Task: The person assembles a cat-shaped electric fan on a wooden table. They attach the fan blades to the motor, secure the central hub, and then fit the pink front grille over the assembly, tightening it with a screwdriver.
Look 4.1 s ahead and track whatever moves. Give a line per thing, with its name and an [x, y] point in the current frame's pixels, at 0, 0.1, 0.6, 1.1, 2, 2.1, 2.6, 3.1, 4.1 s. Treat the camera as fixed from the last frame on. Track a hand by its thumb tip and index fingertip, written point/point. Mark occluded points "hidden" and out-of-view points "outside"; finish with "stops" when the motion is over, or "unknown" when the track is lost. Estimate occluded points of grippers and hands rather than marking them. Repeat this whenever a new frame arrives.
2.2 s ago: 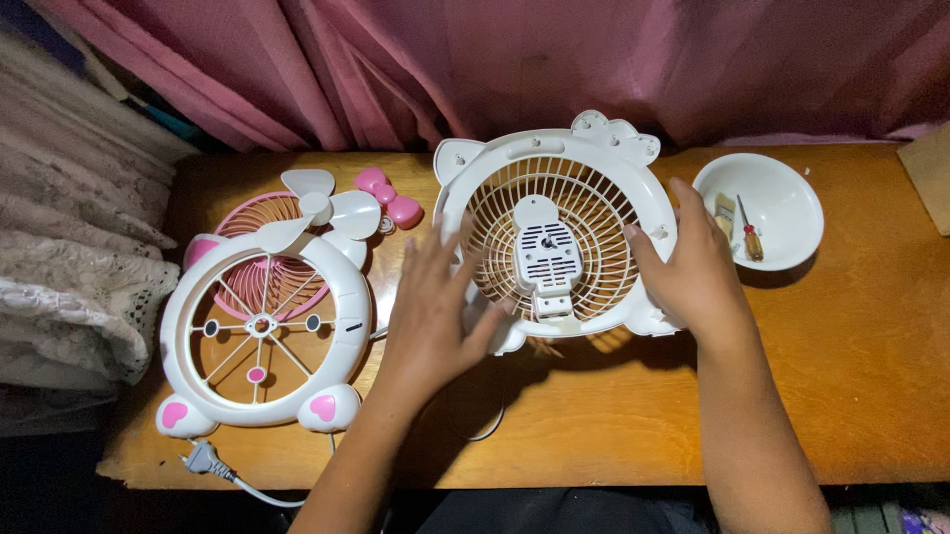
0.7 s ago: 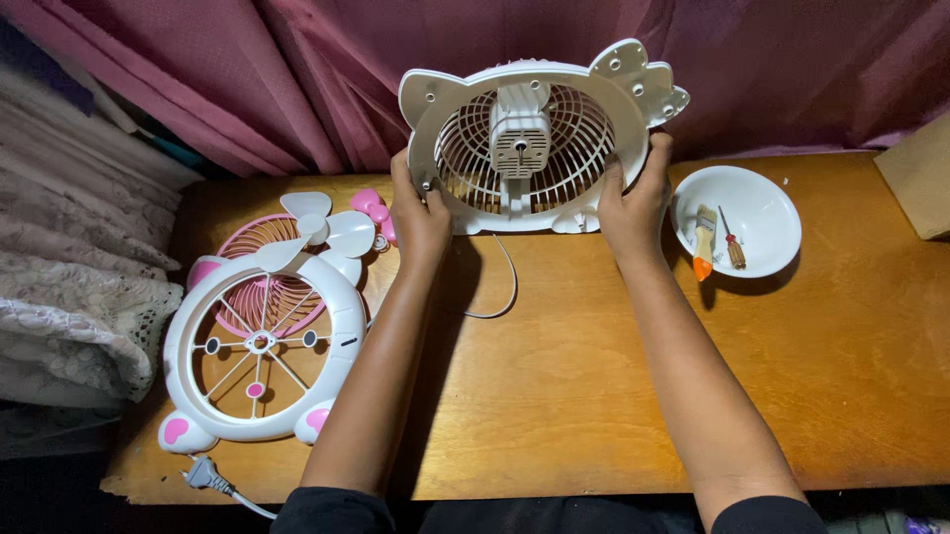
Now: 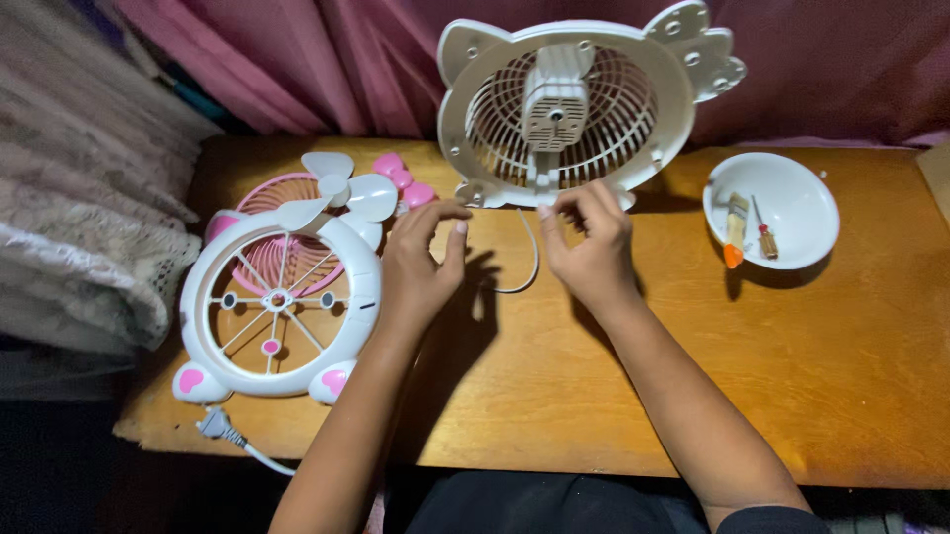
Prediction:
white three-blade propeller: [334, 190] [334, 190] [334, 190] [334, 190] [330, 181] [336, 184] [446, 214] [541, 229] [581, 187]
left hand: [459, 227]/[461, 215] [447, 244]/[448, 235] [346, 273]/[344, 267] [294, 284]/[281, 267] [293, 282]/[293, 258] [304, 280]/[293, 262] [397, 280]/[358, 213] [481, 236]/[476, 211] [454, 157]/[527, 143]
right hand: [545, 207]/[561, 211] [505, 231]/[520, 234] [397, 272]/[416, 269] [348, 254]/[365, 246] [312, 205]/[283, 167] [321, 211]/[291, 170] [438, 242]/[420, 203] [536, 241]/[550, 208] [557, 192]/[591, 187]

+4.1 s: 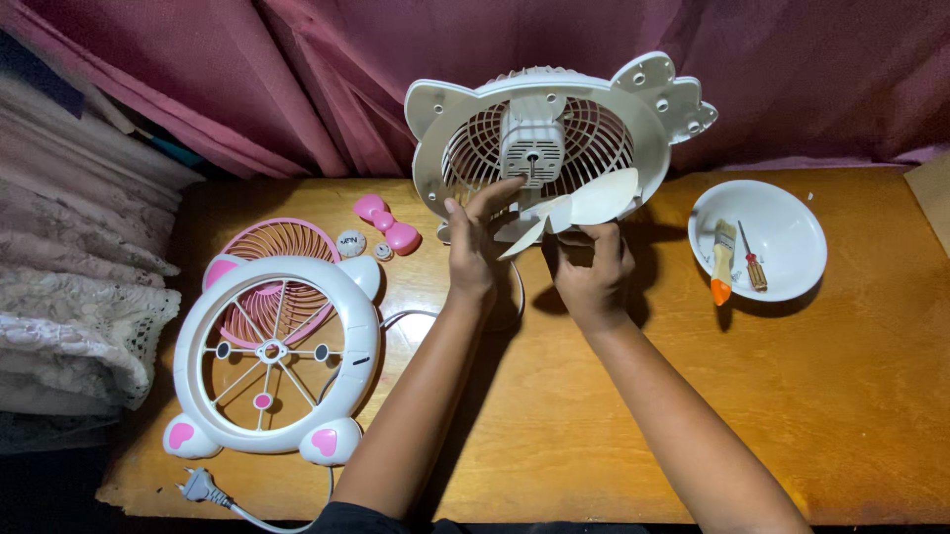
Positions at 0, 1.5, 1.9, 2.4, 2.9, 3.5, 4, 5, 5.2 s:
white three-blade propeller: [572, 218] [534, 182] stops
left hand: [445, 201]/[516, 182] [531, 267]/[532, 245] [527, 273]/[530, 250] [530, 263]/[532, 245] [534, 259]/[531, 242] [530, 269]/[529, 245] [535, 266]/[531, 241] [451, 328]/[438, 293] [378, 333]/[367, 305]
right hand: [547, 228]/[580, 223] [526, 198]/[547, 182] [525, 191]/[552, 182] [527, 193]/[558, 181] [531, 195]/[540, 169] [528, 191]/[549, 169] [529, 196]/[544, 169] [434, 254]/[448, 257] [387, 295]/[402, 268]

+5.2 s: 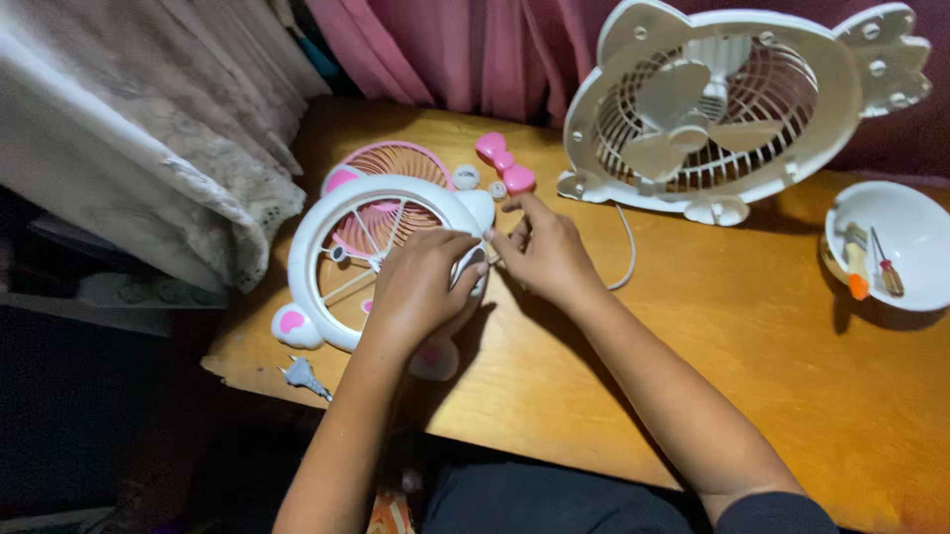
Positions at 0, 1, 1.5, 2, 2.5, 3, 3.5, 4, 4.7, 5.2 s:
white cat-shaped front frame with pink paws: [386, 263] [424, 270] [569, 308] [636, 344] [633, 344] [638, 346] [623, 331] stops
grey power cord with plug: [628, 271] [628, 271] [628, 271] [628, 271] [427, 316] [420, 307] [418, 293] stops
left hand: [480, 272]/[472, 244] [440, 279]/[436, 250] [510, 294]/[508, 257] [550, 309]/[560, 267] [540, 278]/[543, 269] [499, 241]/[499, 231] [552, 281]/[550, 256] [524, 248]/[516, 231] [469, 207]/[465, 199] [576, 283]/[598, 247]
right hand: [491, 240]/[508, 217] [509, 258]/[524, 224] [660, 305]/[675, 260] [725, 337]/[735, 295] [728, 338]/[736, 296] [730, 333]/[739, 292] [712, 319]/[729, 287] [634, 299]/[643, 277] [600, 288]/[604, 270] [653, 282]/[655, 267]

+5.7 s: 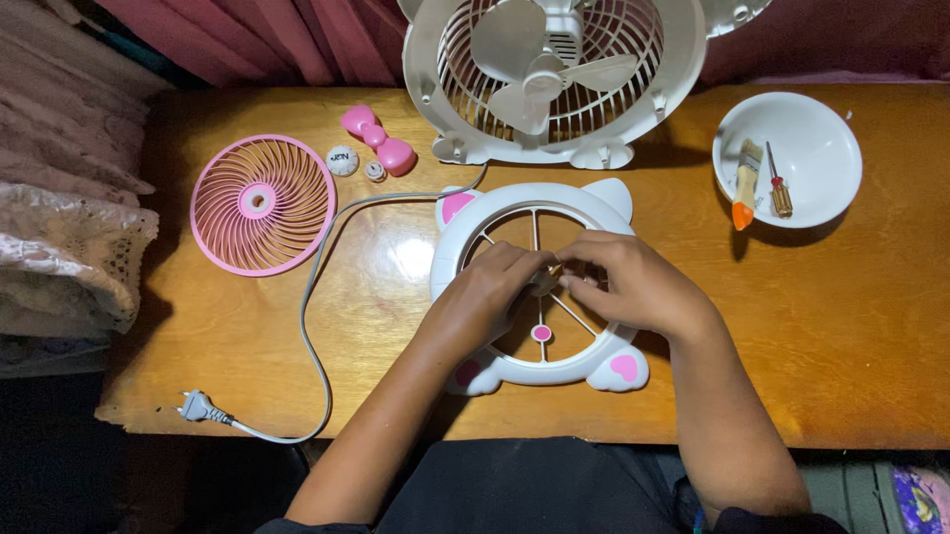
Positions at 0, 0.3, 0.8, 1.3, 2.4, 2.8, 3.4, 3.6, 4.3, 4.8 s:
small white hub peg: [543, 277] [544, 281] [546, 285] [565, 283] hidden hidden [544, 279] [539, 280] stops
left hand: [530, 295]/[547, 258] [533, 296]/[541, 261] [541, 296]/[536, 273] [566, 296]/[566, 260] [652, 282]/[666, 254] [586, 281]/[608, 246] [525, 295]/[534, 270] stops
right hand: [565, 284]/[556, 261] [561, 293]/[557, 272] [561, 273]/[558, 257] [792, 177]/[789, 175] [788, 198]/[804, 178] [729, 206]/[724, 190] [559, 278]/[551, 265] [552, 277]/[548, 265] [546, 281]/[549, 273] [551, 285]/[547, 273]

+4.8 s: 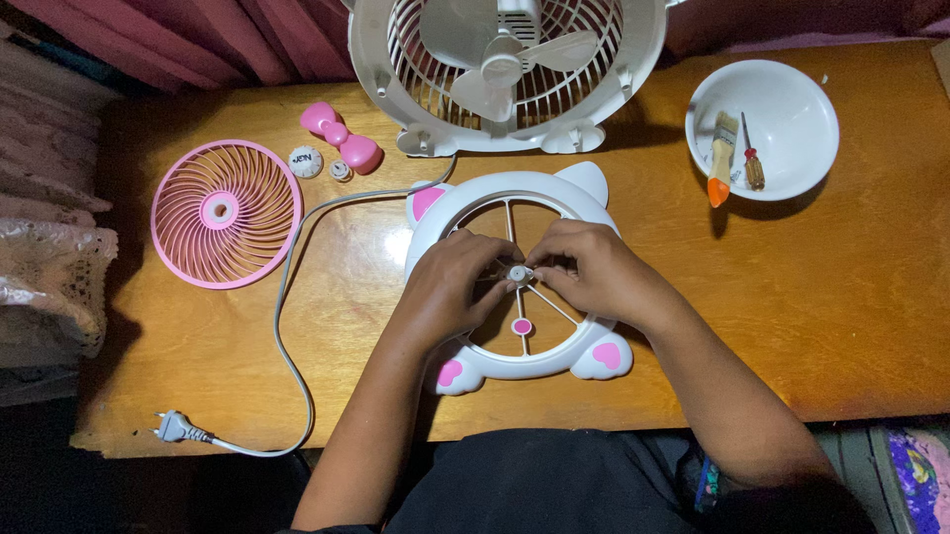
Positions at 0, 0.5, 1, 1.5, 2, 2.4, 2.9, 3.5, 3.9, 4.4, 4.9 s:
small screwdriver with red and amber handle: [751, 157] [751, 157] [751, 157] [751, 157] [751, 157] [760, 146] [753, 130] [762, 127] [768, 193] [654, 256] [598, 253]
left hand: [512, 287]/[511, 262] [511, 287]/[509, 258] [512, 286]/[510, 258] [580, 278]/[586, 243] [688, 249]/[713, 215] [697, 254]/[733, 206] [716, 236]/[744, 196] [727, 223]/[732, 197] [733, 214]/[738, 183] [603, 270]/[604, 254] [529, 273]/[524, 262]
right hand: [537, 277]/[532, 266] [531, 284]/[532, 272] [536, 285]/[531, 267] [671, 204]/[675, 191] [806, 150]/[798, 135] [763, 171]/[776, 160] [776, 166]/[761, 164] [793, 154]/[788, 149] [779, 195]/[795, 177] [634, 279]/[630, 254] [560, 269]/[553, 257]

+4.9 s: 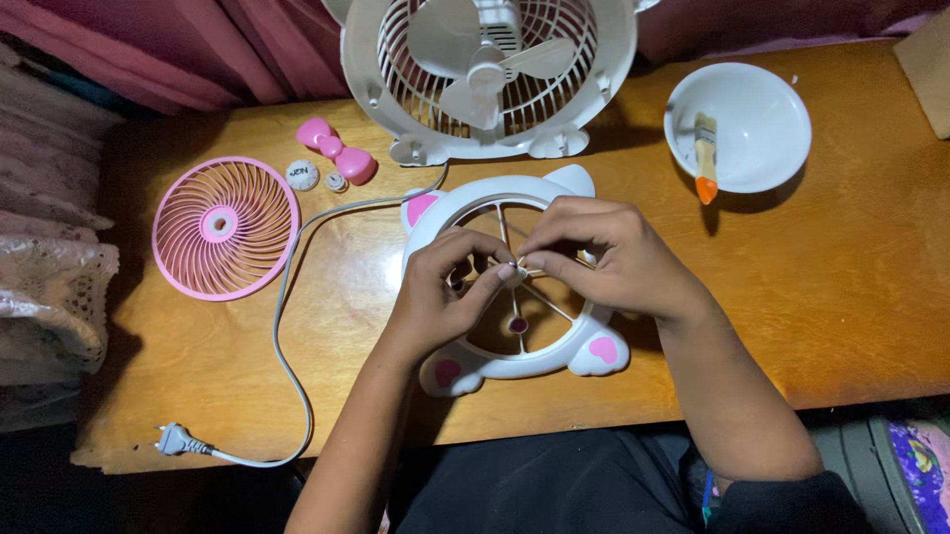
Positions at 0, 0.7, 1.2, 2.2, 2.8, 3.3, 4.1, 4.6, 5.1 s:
small screwdriver with red and amber handle: [576, 252] [536, 237] [534, 239] [530, 244] [530, 244] [533, 249] [529, 243] [515, 247] [502, 273]
left hand: [506, 271]/[501, 261] [486, 276]/[487, 262] [478, 290]/[483, 269] [477, 285]/[485, 269] [480, 285]/[482, 277] [481, 290]/[483, 266] [488, 292]/[483, 275] stops
right hand: [534, 266]/[527, 254] [528, 248]/[525, 244] [521, 248]/[519, 243] [516, 252]/[514, 246] [514, 254]/[514, 249] [525, 258]/[507, 241] [515, 254]/[512, 212] [496, 260]/[489, 227] [482, 291]/[499, 270]

